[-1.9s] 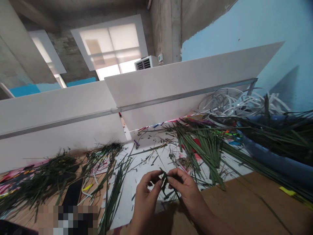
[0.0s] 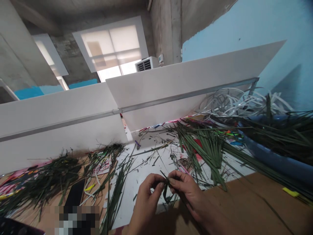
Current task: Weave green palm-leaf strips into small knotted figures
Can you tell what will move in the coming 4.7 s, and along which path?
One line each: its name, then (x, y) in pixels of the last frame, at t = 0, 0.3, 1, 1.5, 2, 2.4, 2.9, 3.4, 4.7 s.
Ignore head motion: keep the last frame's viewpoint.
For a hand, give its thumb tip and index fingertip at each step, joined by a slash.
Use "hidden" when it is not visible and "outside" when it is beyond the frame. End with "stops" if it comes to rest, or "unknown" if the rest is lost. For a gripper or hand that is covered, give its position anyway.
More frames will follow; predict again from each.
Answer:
right hand: (168, 180)/(169, 180) (166, 181)/(168, 183) (168, 179)/(170, 179) (169, 179)/(169, 179) (167, 181)/(168, 181) (170, 177)/(170, 178) (169, 182)/(169, 181) (169, 188)/(170, 188) (172, 179)/(170, 181)

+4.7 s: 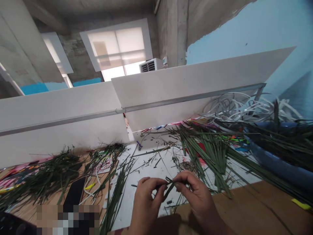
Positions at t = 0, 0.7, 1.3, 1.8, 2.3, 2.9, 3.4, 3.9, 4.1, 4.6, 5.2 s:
green palm-leaf woven figure: (172, 183) (175, 178) (175, 176) (171, 180) (168, 180) (168, 185) (166, 187) (165, 190) (164, 189) (164, 191) (164, 189)
left hand: (164, 186)/(167, 186) (155, 179)/(157, 179) (165, 181)/(169, 187) (174, 190)/(172, 178) (168, 181)/(168, 176) (169, 188)/(168, 177) (166, 186)/(162, 185) (164, 185)/(161, 190) (161, 180)/(162, 187) stops
right hand: (176, 182)/(174, 184) (177, 177)/(177, 176) (178, 173)/(177, 172) (173, 177)/(173, 178) (171, 180)/(171, 181) (170, 185)/(171, 187) (169, 187)/(170, 189) (168, 190)/(168, 192) (168, 190)/(168, 192) (167, 193)/(167, 194) (168, 189)/(169, 190)

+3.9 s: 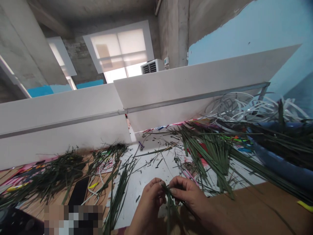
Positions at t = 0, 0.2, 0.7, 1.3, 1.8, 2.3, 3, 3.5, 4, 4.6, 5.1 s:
green palm-leaf woven figure: (167, 189) (165, 189) (166, 191) (166, 188) (166, 188) (167, 186) (169, 182) (171, 180) (171, 180) (174, 178) (174, 179)
left hand: (166, 184)/(163, 190) (163, 179)/(163, 187) (163, 180)/(164, 187) (165, 179)/(162, 187) (162, 179)/(161, 185) (164, 180)/(161, 183) (168, 185)/(164, 173) (173, 183)/(171, 181) (173, 186)/(172, 180) (173, 191)/(178, 182) (176, 186)/(174, 179)
right hand: (169, 190)/(170, 191) (169, 190)/(170, 191) (168, 192)/(169, 193) (169, 188)/(170, 190) (169, 188)/(170, 189) (170, 186)/(170, 187) (172, 180)/(173, 183) (174, 179)/(174, 180) stops

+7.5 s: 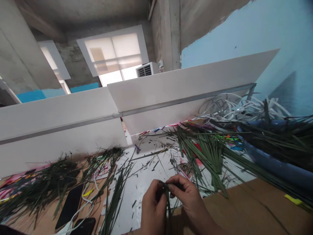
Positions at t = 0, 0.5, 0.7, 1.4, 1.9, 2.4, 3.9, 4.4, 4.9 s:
green palm-leaf woven figure: (166, 187) (168, 183) (170, 183) (161, 188) (162, 189) (165, 191) (160, 192) (163, 192) (164, 191)
left hand: (165, 192)/(166, 196) (164, 186)/(162, 183) (171, 188)/(171, 187) (161, 182)/(162, 193) (162, 182)/(162, 193) (165, 183)/(164, 195) (158, 182)/(156, 191) (162, 185)/(160, 192) (164, 186)/(160, 192)
right hand: (167, 185)/(168, 185) (171, 181)/(170, 184) (174, 182)/(171, 184) (175, 198)/(162, 186) (174, 183)/(168, 182) (168, 184)/(171, 191) (165, 196)/(161, 188) (169, 185)/(165, 183) (168, 188)/(169, 191)

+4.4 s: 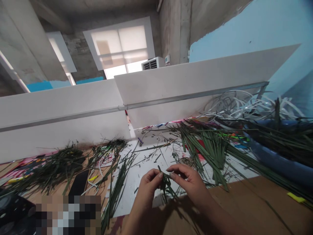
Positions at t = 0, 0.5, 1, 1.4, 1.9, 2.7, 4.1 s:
left hand: (164, 173)/(161, 179) (166, 174)/(162, 179) (167, 176)/(162, 180) (164, 175)/(162, 178) (167, 176)/(165, 176) (168, 180)/(164, 182) (164, 184)/(164, 185)
right hand: (170, 174)/(167, 171) (169, 176)/(170, 178) (170, 176)/(169, 178) (172, 173)/(170, 175) (172, 174)/(170, 177) (169, 178)/(171, 182) (173, 182)/(172, 186)

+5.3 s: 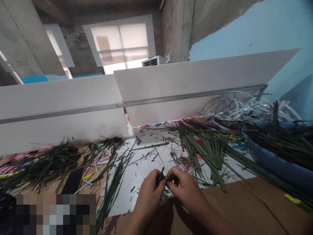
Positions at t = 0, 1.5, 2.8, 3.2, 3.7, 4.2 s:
green palm-leaf woven figure: (162, 178) (147, 168) (157, 173) stops
left hand: (163, 180)/(161, 184) (153, 168)/(151, 173) (162, 174)/(160, 174) (164, 175)/(161, 174) stops
right hand: (170, 182)/(169, 182) (190, 162)/(185, 162) (172, 172)/(168, 173) (172, 175)/(169, 178) (171, 176)/(170, 179) (171, 173)/(169, 176)

